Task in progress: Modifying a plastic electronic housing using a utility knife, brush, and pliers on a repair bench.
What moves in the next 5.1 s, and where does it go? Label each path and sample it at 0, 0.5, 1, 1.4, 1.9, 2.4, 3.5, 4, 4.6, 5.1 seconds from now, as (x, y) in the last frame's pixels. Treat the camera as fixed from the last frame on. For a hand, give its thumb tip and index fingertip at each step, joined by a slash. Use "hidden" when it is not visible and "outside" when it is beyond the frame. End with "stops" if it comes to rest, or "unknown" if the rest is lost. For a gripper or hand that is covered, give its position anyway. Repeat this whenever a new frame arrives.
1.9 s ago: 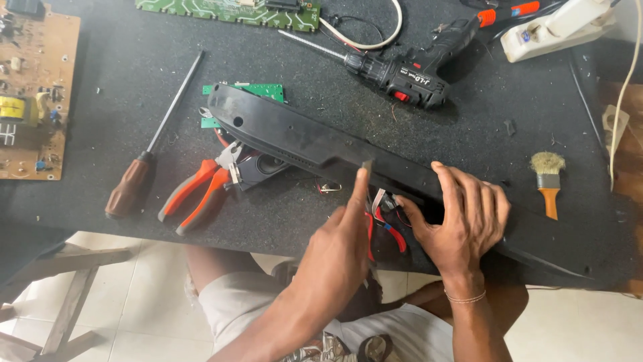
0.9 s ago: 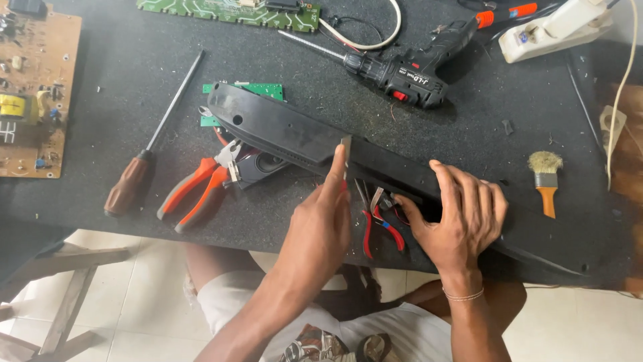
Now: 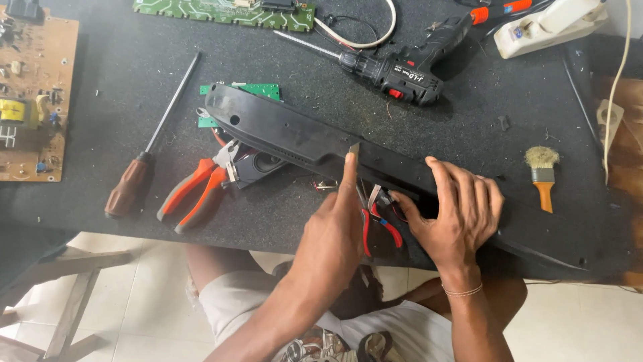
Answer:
red utility knife: (351, 193) (351, 195) (363, 212) (350, 199) (345, 196) (360, 207) (345, 190) (346, 195) (352, 192) (343, 193)
left hand: (359, 213)/(347, 153) (357, 206)/(351, 154) (369, 232)/(371, 171) (357, 210)/(350, 157) (347, 212)/(343, 156) (366, 221)/(364, 168) (348, 202)/(341, 143) (352, 202)/(352, 149) (354, 202)/(356, 144) (352, 197)/(355, 144)

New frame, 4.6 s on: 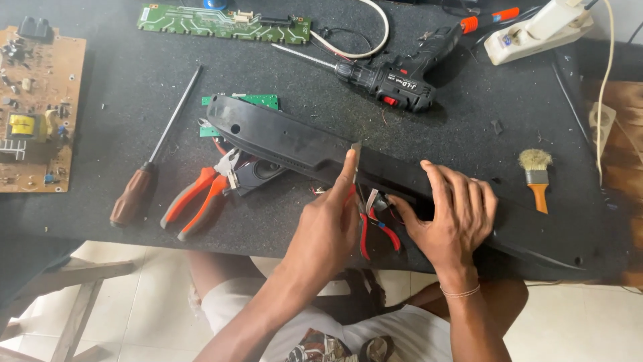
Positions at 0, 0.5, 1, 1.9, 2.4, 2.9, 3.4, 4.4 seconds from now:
red utility knife: (349, 196) (341, 198) (360, 215) (362, 209) (369, 220) (374, 226) (372, 220) (361, 210)
left hand: (351, 206)/(352, 150) (349, 202)/(350, 150) (363, 226)/(373, 166) (365, 220)/(366, 166) (376, 229)/(379, 175) (383, 237)/(389, 182) (380, 230)/(382, 174) (368, 218)/(364, 164)

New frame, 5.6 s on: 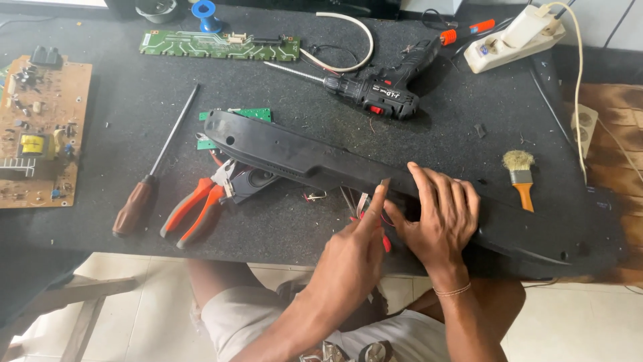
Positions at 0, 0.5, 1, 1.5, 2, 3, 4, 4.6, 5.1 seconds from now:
red utility knife: (369, 225) (373, 227) (371, 228) (362, 220) (347, 220) (334, 224) (329, 279) (353, 295) (345, 298)
left hand: (376, 237)/(383, 184) (383, 235)/(390, 184) (378, 236)/(386, 184) (366, 231)/(369, 178) (352, 228)/(348, 177) (339, 230)/(336, 180) (340, 273)/(336, 229) (361, 298)/(364, 264) (352, 295)/(357, 279)
right hand: (384, 202)/(411, 164) (389, 202)/(413, 163) (387, 202)/(413, 164) (380, 198)/(413, 166) (378, 197)/(412, 165) (378, 198)/(411, 166) (400, 237)/(401, 230) (380, 255)/(380, 249) (406, 240)/(397, 238)

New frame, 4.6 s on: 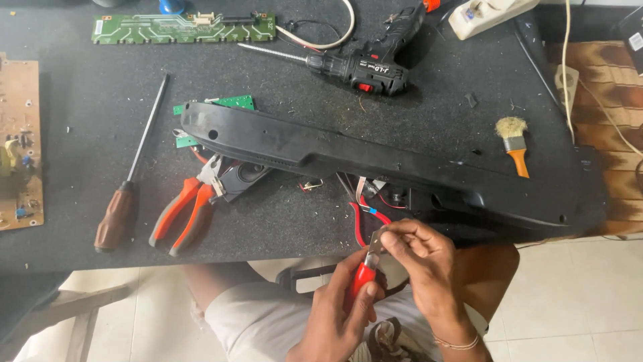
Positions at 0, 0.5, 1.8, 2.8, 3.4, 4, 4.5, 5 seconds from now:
red utility knife: (364, 282) (355, 286) (471, 252) (462, 243) (447, 241) (440, 243) (461, 233) (459, 229)
left hand: (374, 285)/(370, 249) (363, 283)/(365, 265) (318, 124)/(316, 108) (334, 127)/(320, 120) stops
right hand: (386, 238)/(385, 231) (413, 221)/(402, 219) (476, 244)/(468, 219) (458, 232)/(442, 226) (443, 230)/(428, 225) (436, 232)/(419, 226) (458, 219)/(444, 215) (455, 217)/(441, 213)

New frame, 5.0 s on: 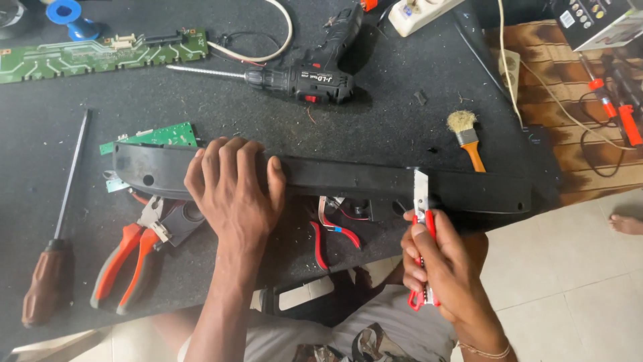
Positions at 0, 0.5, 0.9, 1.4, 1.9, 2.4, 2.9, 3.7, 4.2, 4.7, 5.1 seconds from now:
red utility knife: (422, 237) (409, 244) (418, 234) (420, 236) (418, 248) (419, 251) (431, 251) (407, 254) (406, 251) (401, 250) (390, 252)
right hand: (416, 225)/(403, 222) (403, 232)/(391, 228) (412, 221)/(400, 218) (414, 222)/(402, 219) (413, 235)/(401, 232) (414, 239)/(402, 234) (429, 236)/(417, 233) (400, 241)/(389, 236) (402, 236)/(389, 232) (395, 238)/(385, 234) (384, 238)/(372, 237)

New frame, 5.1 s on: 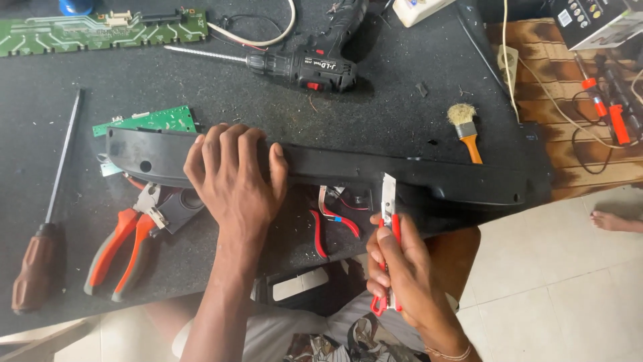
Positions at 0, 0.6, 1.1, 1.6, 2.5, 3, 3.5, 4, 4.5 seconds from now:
red utility knife: (388, 242) (395, 235) (402, 227) (394, 231) (391, 231) (395, 228) (399, 225) (397, 226) (379, 233)
right hand: (382, 228)/(370, 227) (390, 220)/(379, 218) (394, 213)/(386, 210) (388, 217)/(378, 216) (384, 217)/(375, 215) (389, 213)/(378, 211) (395, 209)/(384, 208) (392, 213)/(383, 210) (374, 219)/(365, 218)

